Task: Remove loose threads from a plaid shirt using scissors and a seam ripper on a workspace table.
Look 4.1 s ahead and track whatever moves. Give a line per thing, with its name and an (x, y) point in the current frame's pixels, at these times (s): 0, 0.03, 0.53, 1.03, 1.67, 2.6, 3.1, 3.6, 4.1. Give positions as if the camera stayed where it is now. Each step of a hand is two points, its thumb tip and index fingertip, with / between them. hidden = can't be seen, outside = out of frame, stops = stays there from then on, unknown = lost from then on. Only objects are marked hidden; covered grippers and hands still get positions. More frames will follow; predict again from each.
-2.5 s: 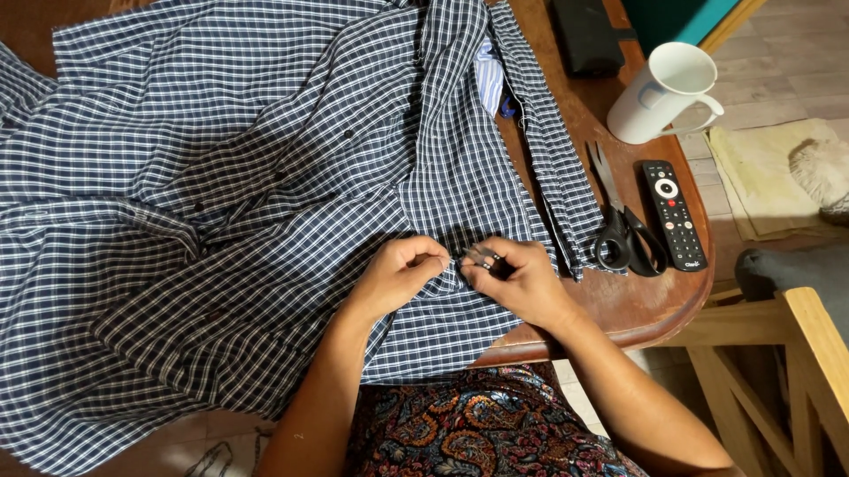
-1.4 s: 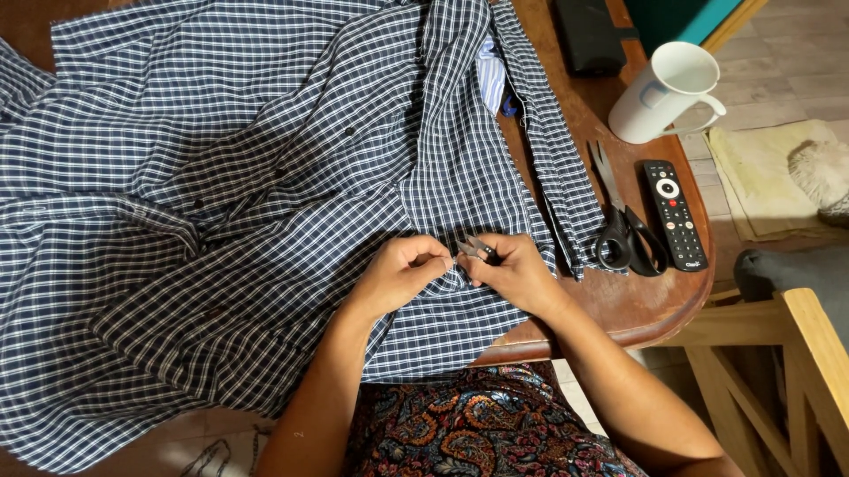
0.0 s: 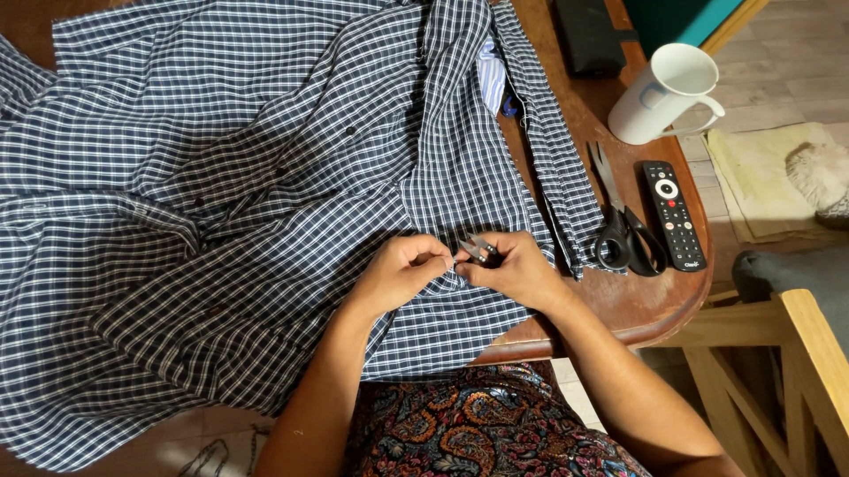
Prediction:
navy and white plaid shirt: (272, 205) (272, 206) (272, 204) (272, 205) (272, 206) (219, 210) (206, 177) (227, 187) (248, 204)
small black thread snips: (480, 249) (480, 249) (482, 253) (484, 251) (510, 243) hidden hidden hidden hidden
left hand: (448, 268)/(454, 269) (448, 267)/(454, 269) (449, 268)/(456, 269) (452, 266)/(459, 269) (448, 265)/(458, 267) (395, 99)/(392, 126) (349, 156)/(365, 133) (374, 107)/(363, 93) (444, 246)/(392, 226)
right hand: (455, 273)/(462, 269) (454, 273)/(463, 269) (454, 272)/(459, 266) (458, 264)/(462, 269) (487, 256)/(497, 259) (789, 293)/(805, 262) (529, 172)/(541, 141) (545, 160)/(560, 140) (540, 169)/(547, 134)

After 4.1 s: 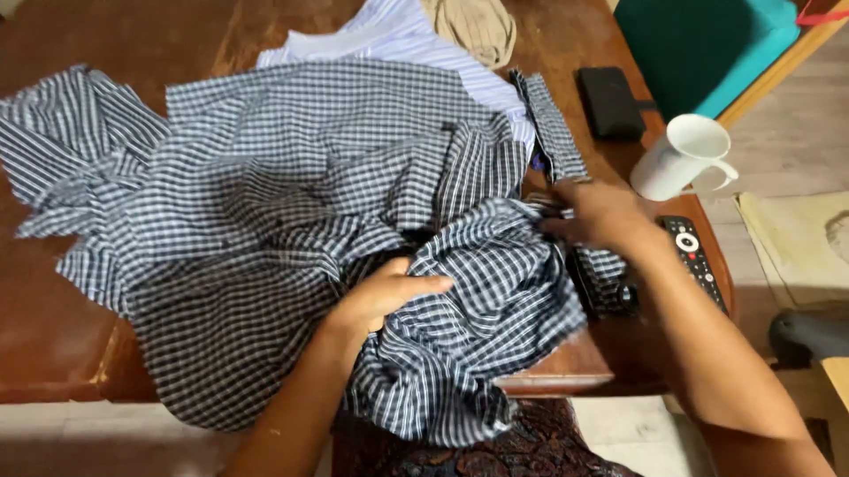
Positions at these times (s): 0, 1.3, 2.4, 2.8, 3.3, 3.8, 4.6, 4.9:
navy and white plaid shirt: (299, 238) (306, 249) (305, 249) (303, 249) (314, 245) (316, 248) (313, 248) (321, 247)
small black thread snips: hidden (537, 324) (511, 336) (516, 336) (521, 357) (540, 344) (515, 282) (522, 354)
left hand: (453, 281)/(412, 266) (441, 312)/(441, 297) (444, 346)/(450, 303) (435, 329)/(438, 297) (438, 345)/(426, 307) (466, 359)/(462, 334) (483, 336)/(463, 319) (496, 328)/(429, 324)
right hand: (545, 226)/(554, 197) (498, 334)/(498, 332) (479, 357)/(477, 342) (478, 355)/(478, 349) (485, 366)/(498, 379) (506, 353)/(505, 355) (493, 279)/(491, 287) (521, 366)/(515, 390)

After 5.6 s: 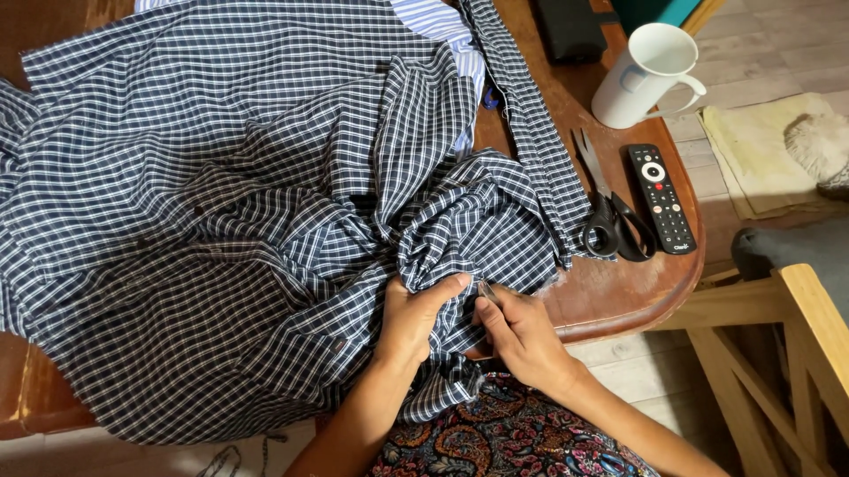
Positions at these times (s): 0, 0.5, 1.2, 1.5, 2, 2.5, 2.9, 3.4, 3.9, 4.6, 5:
small black thread snips: (487, 293) (486, 293) (487, 293) (486, 292) (498, 297) (540, 292) (525, 297) (529, 295) (529, 298) (499, 292) (498, 291)
left hand: (465, 274)/(417, 274) (465, 275)/(420, 273) (458, 289)/(437, 273) (455, 290)/(434, 275) (464, 297)/(442, 284) stops
right hand: (480, 304)/(475, 322) (479, 305)/(476, 323) (482, 302)/(477, 331) (481, 303)/(474, 330) (491, 298)/(481, 332) (501, 293)/(505, 289) (482, 292)/(488, 289) (497, 287)/(501, 294) (495, 294)/(499, 300) (494, 300)/(496, 322) (494, 298)/(496, 322)

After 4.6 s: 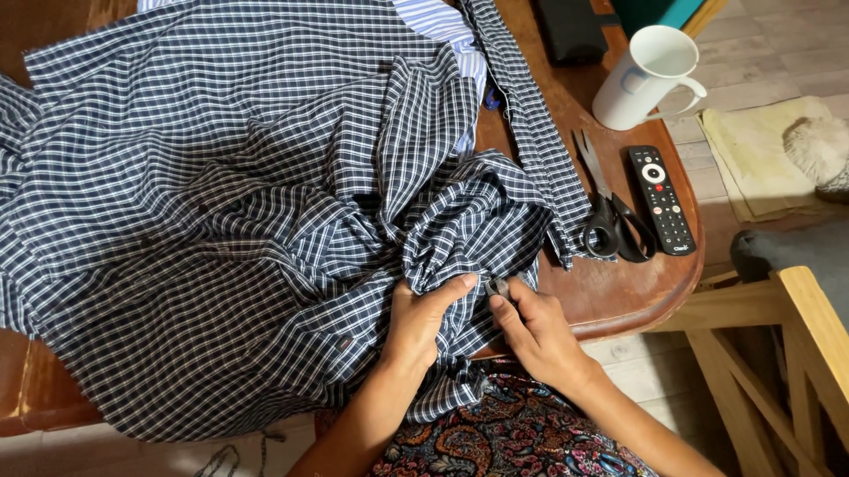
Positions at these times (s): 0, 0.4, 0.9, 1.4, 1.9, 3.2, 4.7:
small black thread snips: (499, 289) (498, 288) (498, 287) (498, 287) (498, 287) (500, 287) (539, 273)
right hand: (494, 297)/(496, 319) (494, 295)/(496, 319) (494, 297)/(496, 319) (493, 299)/(495, 320) (493, 297)/(495, 318) (492, 294)/(487, 321) (509, 273)/(511, 274)

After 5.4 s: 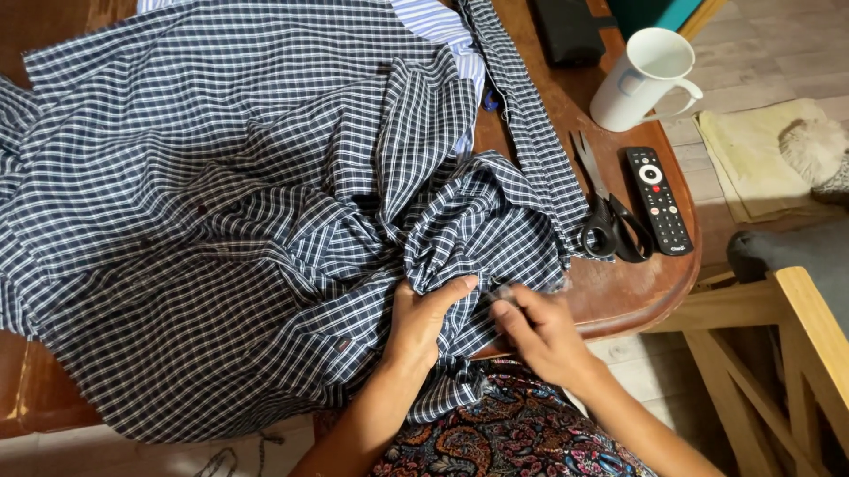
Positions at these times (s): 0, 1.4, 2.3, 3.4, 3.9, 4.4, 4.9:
small black thread snips: (504, 295) (502, 285) (521, 278) (527, 287) stops
left hand: (463, 295)/(440, 283) (471, 291)/(446, 281) (466, 296)/(440, 284) (463, 300)/(440, 284) (465, 298)/(441, 285) (492, 294)/(472, 278) (500, 294)/(480, 276)
right hand: (495, 307)/(497, 326) (493, 290)/(493, 318) (523, 269)/(507, 292) (492, 284)/(499, 285) (491, 295)/(499, 293) (493, 288)/(498, 291) (492, 285)/(496, 288)

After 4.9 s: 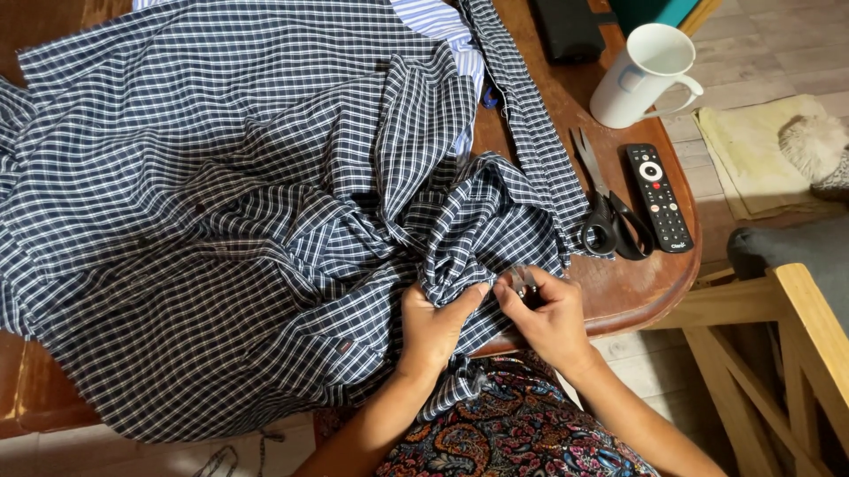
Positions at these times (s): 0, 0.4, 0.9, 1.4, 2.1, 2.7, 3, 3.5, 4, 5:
small black thread snips: (525, 286) (527, 285) (523, 283) (540, 286) (528, 290) (526, 295) (527, 294) (530, 292) (527, 291) (534, 302)
left hand: (497, 293)/(478, 275) (495, 292)/(476, 274) (497, 293)/(478, 274) (479, 294)/(459, 277) (478, 294)/(460, 277) (495, 293)/(475, 275) stops
right hand: (489, 284)/(493, 287) (493, 285)/(496, 292) (492, 285)/(495, 290) (516, 293)/(519, 297) (490, 291)/(496, 289) (489, 289)/(493, 283) (491, 289)/(495, 285) (496, 284)/(502, 286) (495, 284)/(499, 288) (495, 301)/(506, 287)

